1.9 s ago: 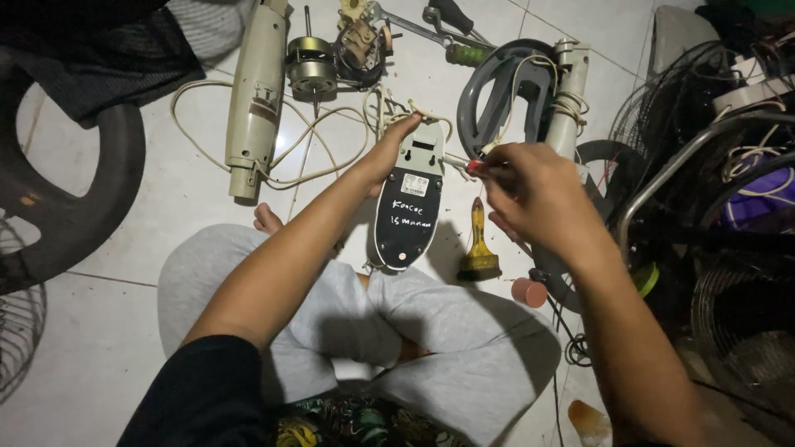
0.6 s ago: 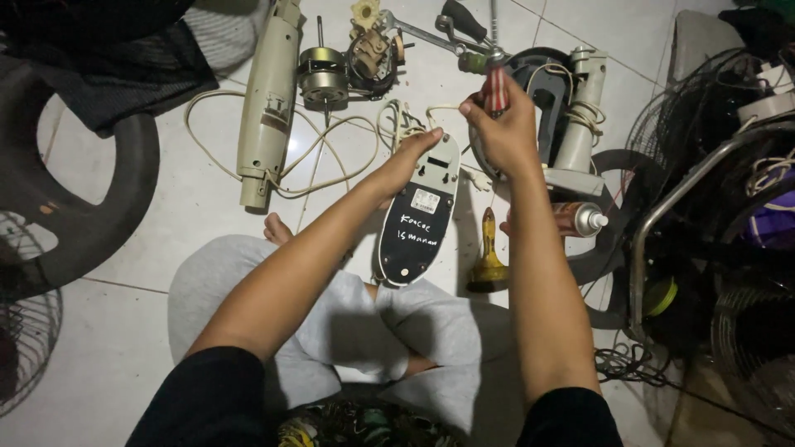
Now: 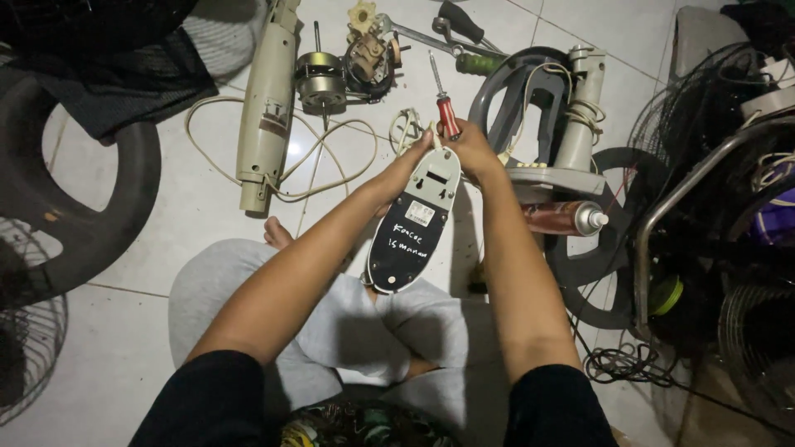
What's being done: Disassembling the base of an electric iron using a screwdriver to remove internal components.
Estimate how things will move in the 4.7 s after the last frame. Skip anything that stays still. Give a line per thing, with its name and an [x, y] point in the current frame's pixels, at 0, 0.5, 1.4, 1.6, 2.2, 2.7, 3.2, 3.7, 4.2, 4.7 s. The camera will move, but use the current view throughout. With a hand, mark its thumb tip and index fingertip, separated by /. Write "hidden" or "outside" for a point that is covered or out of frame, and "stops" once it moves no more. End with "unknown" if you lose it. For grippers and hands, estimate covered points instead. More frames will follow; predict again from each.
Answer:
red-handled screwdriver: [446, 114] [456, 116] [473, 213] [462, 211] [458, 206] [454, 204] [448, 198] [455, 196] [452, 200] [453, 205]
white power cord with plug: [407, 129] [406, 126] [385, 128] stops
right hand: [431, 137]/[439, 132] [438, 137]/[447, 130] [479, 226]/[491, 212] [462, 222]/[471, 209] [463, 216]/[467, 206] [463, 220]/[463, 205] [454, 220]/[450, 201] [460, 211]/[466, 193] [457, 216]/[459, 197] [459, 224]/[462, 205]

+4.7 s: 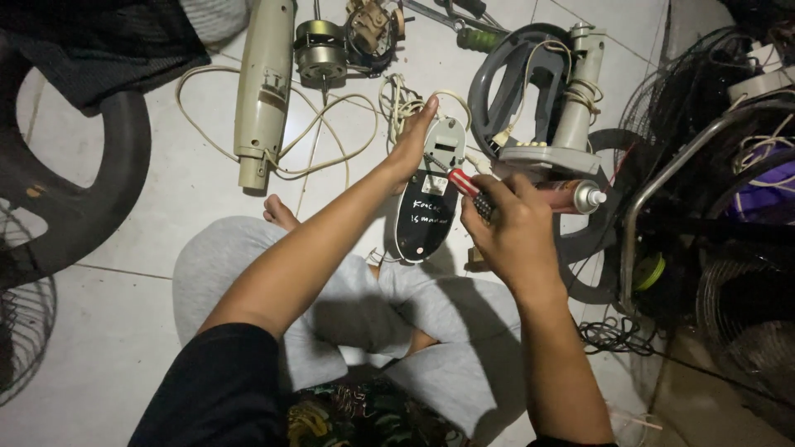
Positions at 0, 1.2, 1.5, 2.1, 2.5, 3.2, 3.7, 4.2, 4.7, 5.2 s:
red-handled screwdriver: [462, 183] [457, 170] [454, 167] [461, 171] [452, 169] [441, 164] [446, 160] [450, 160] stops
right hand: [467, 202]/[471, 183] [460, 188]/[463, 174] [468, 195]/[450, 184] [460, 183]/[487, 164] [459, 192]/[463, 169] [429, 184]/[445, 155] [444, 182]/[448, 160] [457, 191]/[446, 185] [460, 183]/[458, 172] [455, 158]/[481, 137]

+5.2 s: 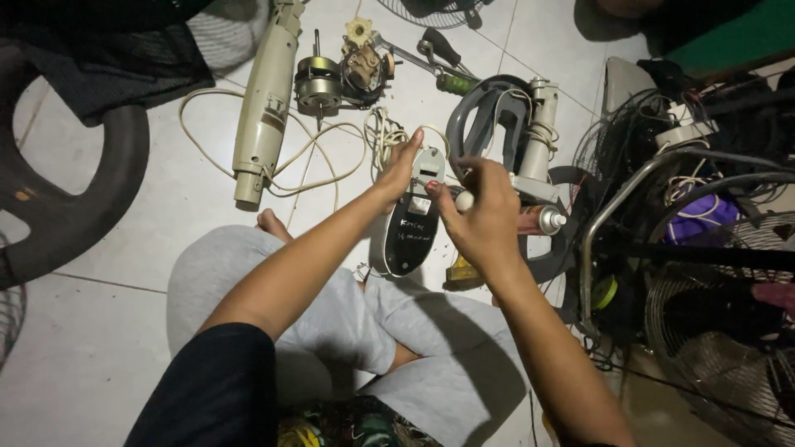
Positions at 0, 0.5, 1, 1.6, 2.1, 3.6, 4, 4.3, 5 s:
right hand: [437, 186]/[458, 169] [443, 213]/[434, 208] [443, 207]/[451, 198] [446, 198]/[459, 199] [420, 212]/[449, 154] [455, 226]/[443, 219] [444, 197]/[451, 181] [443, 210]/[441, 172] [434, 219]/[448, 167]

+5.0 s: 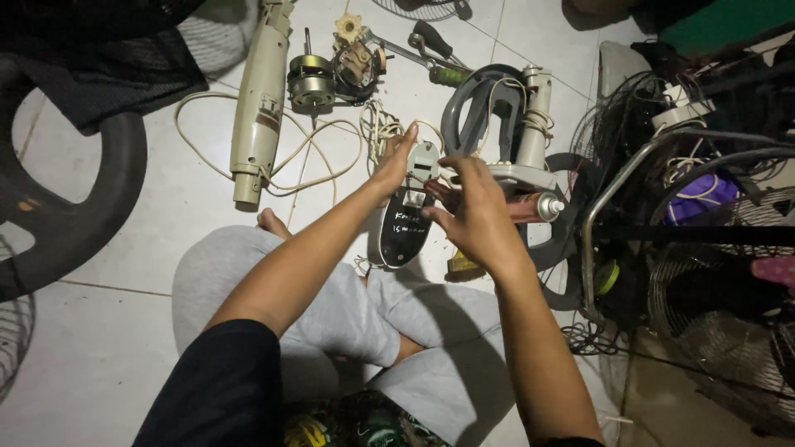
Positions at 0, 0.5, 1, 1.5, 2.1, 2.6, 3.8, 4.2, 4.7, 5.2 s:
red-handled screwdriver: [436, 189] [457, 179] [488, 198] [480, 195] [476, 198] [498, 206] [484, 222] [482, 219] [461, 225] [438, 206]
right hand: [429, 212]/[439, 160] [467, 189]/[471, 176] [492, 204]/[506, 195] [486, 201]/[501, 192] [479, 206]/[494, 199] [490, 186]/[501, 188] [470, 201]/[489, 208] [481, 201]/[495, 209] [465, 200]/[462, 196] [426, 205]/[428, 207]

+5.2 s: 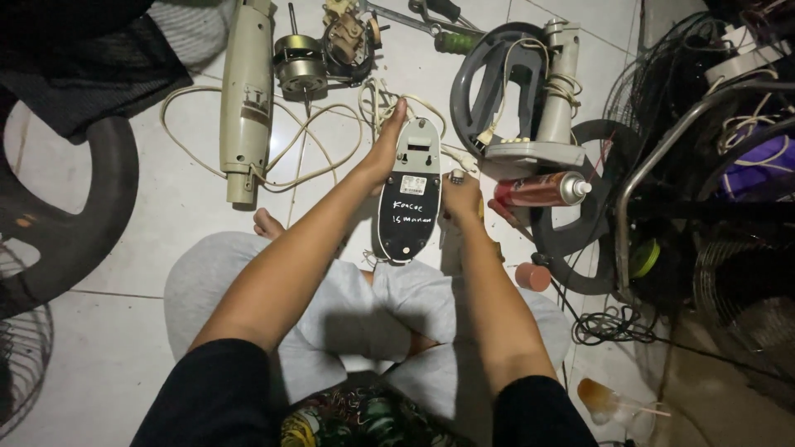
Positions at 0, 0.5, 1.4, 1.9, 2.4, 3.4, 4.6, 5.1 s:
red-handled screwdriver: [456, 180] [457, 179] [414, 157] [406, 154] [412, 152] [481, 197] [458, 185] [467, 183]
right hand: [442, 179]/[445, 181] [446, 183]/[453, 177] [401, 158]/[412, 151] [405, 170]/[412, 152] [403, 162]/[415, 152] [472, 169]/[483, 159] [449, 194]/[460, 176] [456, 192]/[470, 190]

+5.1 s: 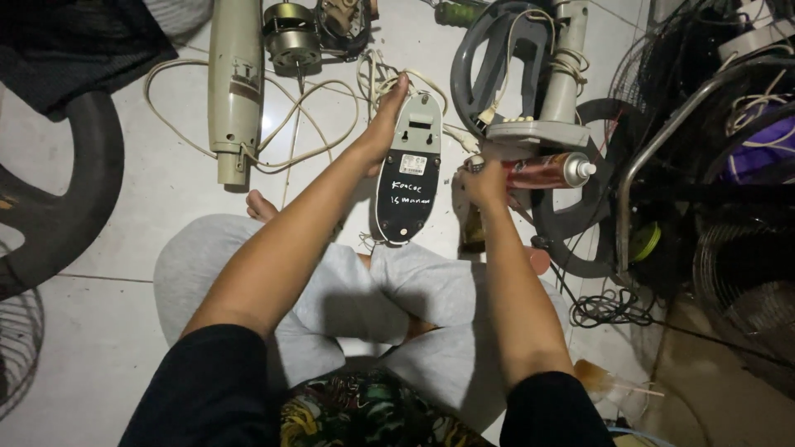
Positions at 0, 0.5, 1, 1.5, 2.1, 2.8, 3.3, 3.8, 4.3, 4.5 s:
red-handled screwdriver: [473, 166] [475, 127] [434, 96] [484, 138] [458, 166] [461, 179] [464, 190] [507, 176] [490, 158] [439, 158]
right hand: [462, 176]/[476, 173] [451, 126]/[456, 122] [430, 107]/[436, 97] [474, 148]/[480, 143] [452, 175]/[456, 169] [452, 183]/[460, 182] [465, 196]/[472, 188] [490, 178]/[498, 179] [468, 154]/[474, 145] [421, 159]/[427, 140]

